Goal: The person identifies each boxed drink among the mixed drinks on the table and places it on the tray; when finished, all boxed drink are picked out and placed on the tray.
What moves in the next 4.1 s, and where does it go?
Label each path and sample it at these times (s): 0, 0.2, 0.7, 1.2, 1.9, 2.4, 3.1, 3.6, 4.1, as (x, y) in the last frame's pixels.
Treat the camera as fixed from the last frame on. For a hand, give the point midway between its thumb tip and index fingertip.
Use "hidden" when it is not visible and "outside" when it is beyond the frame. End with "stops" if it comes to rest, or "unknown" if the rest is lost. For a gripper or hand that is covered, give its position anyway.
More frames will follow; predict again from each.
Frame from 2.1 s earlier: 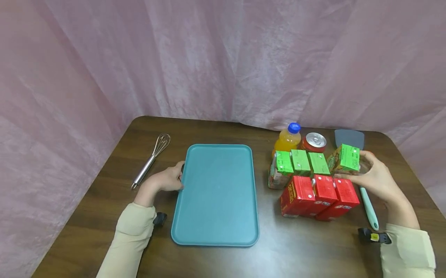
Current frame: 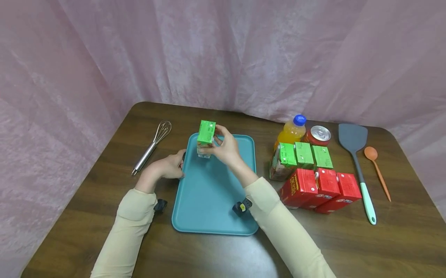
red drink carton: (344, 193) (344, 193) (344, 193) (344, 193) (344, 193) (344, 193) (345, 192) (360, 195) hidden
right hand: (206, 137) (202, 139) (199, 136) (200, 136) (247, 154) (333, 180) (337, 192) (361, 195) unknown

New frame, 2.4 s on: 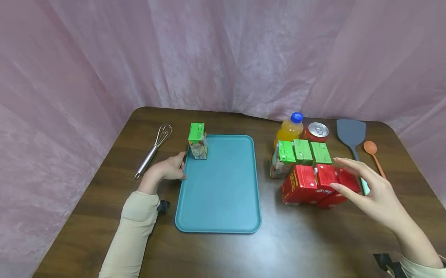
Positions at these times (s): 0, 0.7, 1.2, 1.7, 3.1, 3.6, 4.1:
red drink carton: (346, 184) (344, 187) (359, 189) hidden (223, 139) (221, 139) (218, 137)
right hand: (331, 176) (336, 187) (359, 189) unknown

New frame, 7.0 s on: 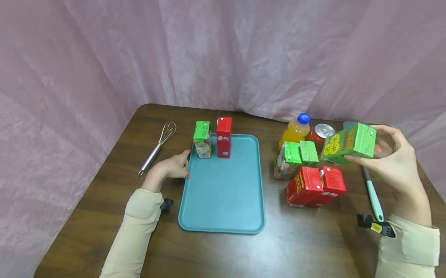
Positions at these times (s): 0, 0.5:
green chrysanthemum tea carton: (349, 144) (335, 101)
right hand: (357, 144) (349, 107)

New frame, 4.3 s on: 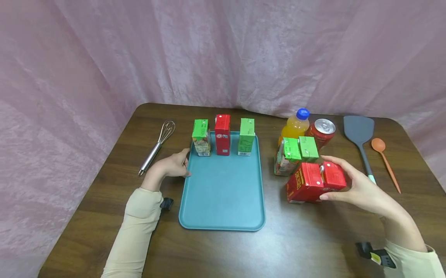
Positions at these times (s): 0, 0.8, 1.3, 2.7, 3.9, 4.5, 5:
red drink carton: (332, 179) (350, 169) (362, 152) (213, 163) (203, 162) stops
right hand: (319, 175) (344, 166) (361, 149) (206, 157) (210, 158) (273, 174) (316, 160)

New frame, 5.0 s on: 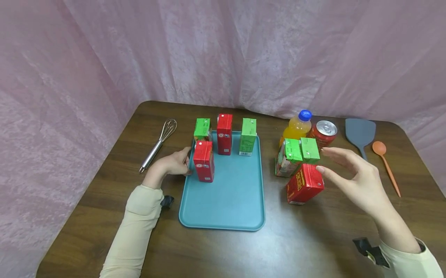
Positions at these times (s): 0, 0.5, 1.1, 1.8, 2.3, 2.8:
green chrysanthemum tea carton: (309, 151) (309, 151) (309, 151) (327, 143) (339, 127) (273, 133)
right hand: (317, 161) (315, 153) (307, 153) (328, 144) (344, 131) (283, 135)

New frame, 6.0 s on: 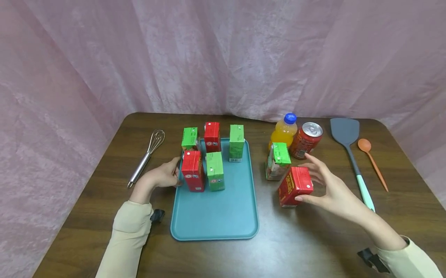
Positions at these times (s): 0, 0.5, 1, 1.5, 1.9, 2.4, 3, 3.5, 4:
red drink carton: (295, 186) (296, 186) (295, 187) (287, 176) (263, 164) (240, 166) stops
right hand: (296, 176) (294, 183) (293, 185) (287, 176) (262, 166) (238, 162) (239, 162) (263, 151) (274, 154)

